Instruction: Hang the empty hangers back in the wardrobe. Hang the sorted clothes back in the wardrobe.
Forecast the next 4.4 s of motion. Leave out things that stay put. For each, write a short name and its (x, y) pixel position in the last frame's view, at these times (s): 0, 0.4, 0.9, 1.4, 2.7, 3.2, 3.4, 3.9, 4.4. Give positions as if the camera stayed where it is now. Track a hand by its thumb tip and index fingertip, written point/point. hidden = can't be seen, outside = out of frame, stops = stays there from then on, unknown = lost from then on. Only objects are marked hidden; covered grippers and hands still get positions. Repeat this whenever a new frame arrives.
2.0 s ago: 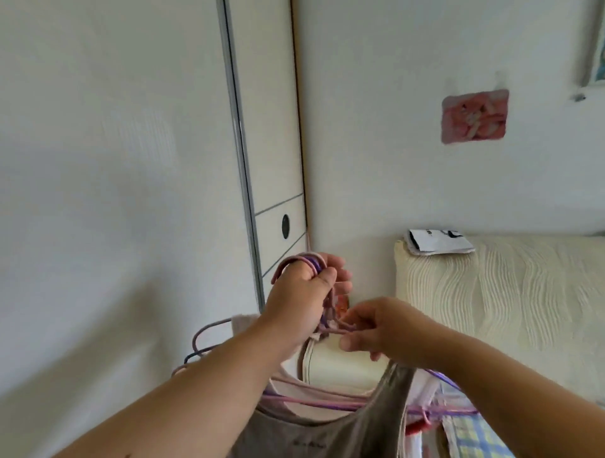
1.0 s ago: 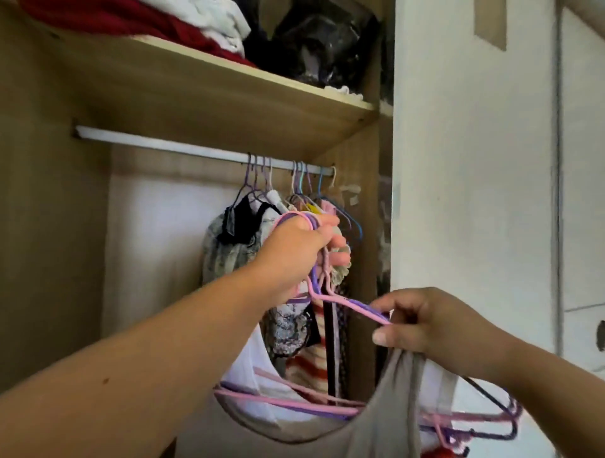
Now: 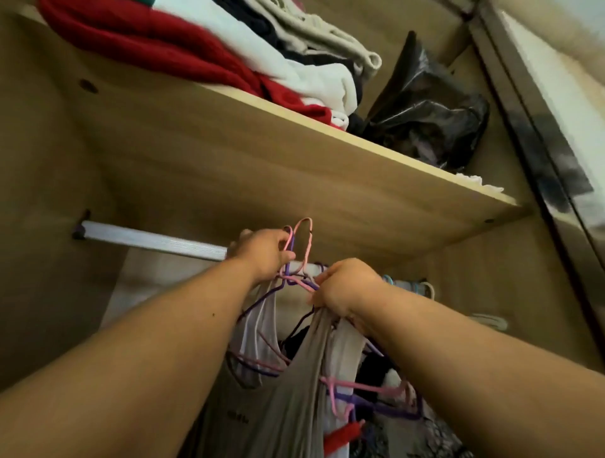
bunch of tank tops on pink and purple hangers: (288, 397) (284, 410) (270, 428) outside stops
left hand: (297, 253)/(296, 250) (284, 276)/(285, 243) (276, 280)/(272, 250) (378, 331)/(356, 267) unknown
right hand: (312, 298)/(312, 284) (299, 320)/(299, 317) (322, 328)/(318, 322) (393, 378)/(398, 298) unknown

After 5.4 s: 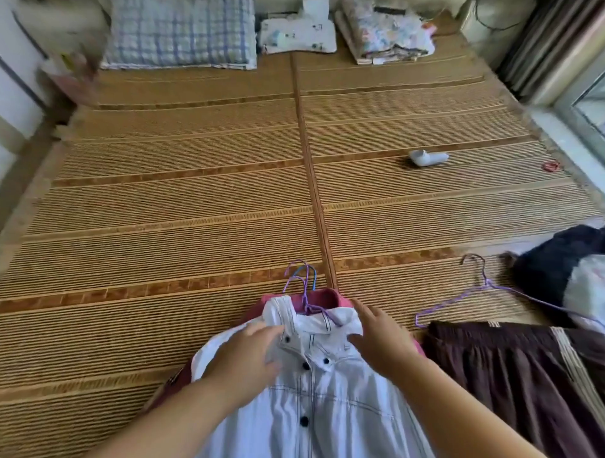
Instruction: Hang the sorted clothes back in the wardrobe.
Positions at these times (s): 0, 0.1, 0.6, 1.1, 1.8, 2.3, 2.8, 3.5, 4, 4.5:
left hand: (281, 354)/(284, 316) (288, 336)/(285, 298) (290, 338)/(288, 306) (313, 309)/(297, 281) unknown
right hand: (347, 332)/(351, 293) (343, 318)/(349, 284) (339, 333)/(343, 324) (338, 349)/(336, 338) unknown

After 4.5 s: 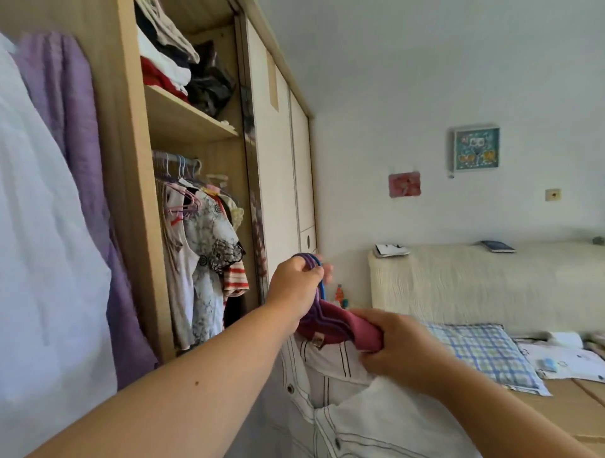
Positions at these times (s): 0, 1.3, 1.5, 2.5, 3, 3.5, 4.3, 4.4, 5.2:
bunch of white, pink and plaid jackets on hangers: (350, 415) (218, 239) (209, 231) (135, 194) (119, 204) (113, 205) (203, 236) (203, 236) hidden
left hand: (317, 268)/(326, 263) (198, 174)/(194, 178) (178, 168)/(184, 169) (103, 123)/(97, 109) (91, 149)/(78, 116) (88, 145)/(79, 127) (192, 198)/(187, 169) (203, 217)/(198, 186) outside
right hand: (362, 354)/(335, 315) (227, 217)/(219, 207) (209, 209)/(205, 199) (127, 164)/(123, 159) (113, 157)/(103, 166) (127, 171)/(115, 170) (193, 202)/(187, 172) (203, 221)/(196, 191) outside

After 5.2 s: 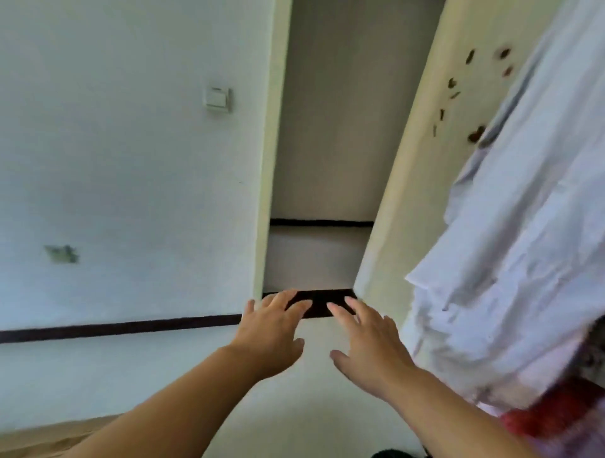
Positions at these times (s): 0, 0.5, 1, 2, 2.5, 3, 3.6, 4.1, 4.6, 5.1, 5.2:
left hand: (307, 332)/(311, 290) (207, 271)/(206, 249) (165, 223)/(155, 211) outside outside outside outside outside outside unknown
right hand: (328, 343)/(327, 293) (229, 265)/(226, 244) (179, 214)/(168, 208) outside outside outside unknown

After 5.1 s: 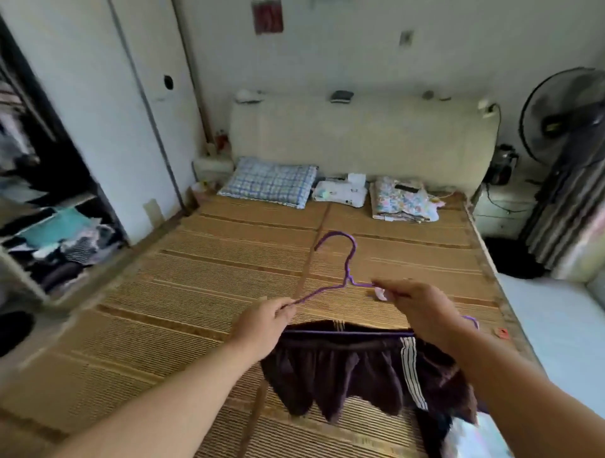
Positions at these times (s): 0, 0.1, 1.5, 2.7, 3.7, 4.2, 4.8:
brown striped shorts on a purple hanger: (364, 368) (340, 350) outside outside outside outside outside
left hand: (294, 301)/(297, 296) (270, 287)/(274, 277) outside outside outside outside outside
right hand: (379, 291)/(367, 280) (352, 275)/(337, 261) outside outside outside outside outside

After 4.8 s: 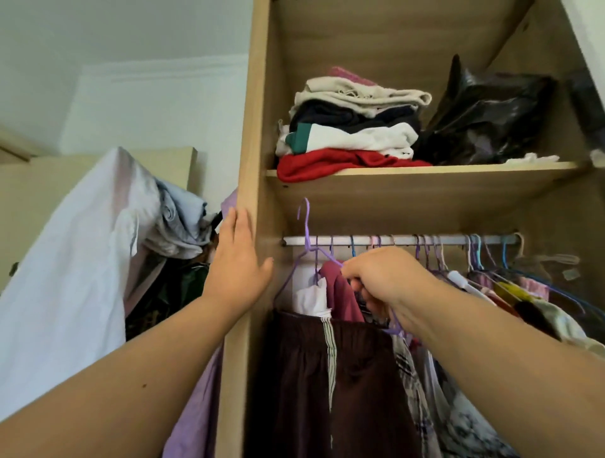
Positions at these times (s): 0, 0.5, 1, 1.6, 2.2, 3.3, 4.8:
brown striped shorts on a purple hanger: (331, 387) (303, 346) (292, 350) (293, 345) (272, 386) stops
white sliding wardrobe door: (591, 38) (591, 38) (591, 38) (591, 38) (591, 38) outside outside
left hand: (270, 255)/(239, 203) (260, 242)/(234, 195) (262, 241)/(236, 195) (262, 242)/(236, 194) (272, 290)/(256, 240) outside (444, 399)/(445, 383)
right hand: (344, 274)/(347, 278) (321, 268)/(313, 269) (297, 269)/(302, 275) (289, 281)/(295, 285) (333, 322)/(342, 280) outside (444, 356)/(431, 318)

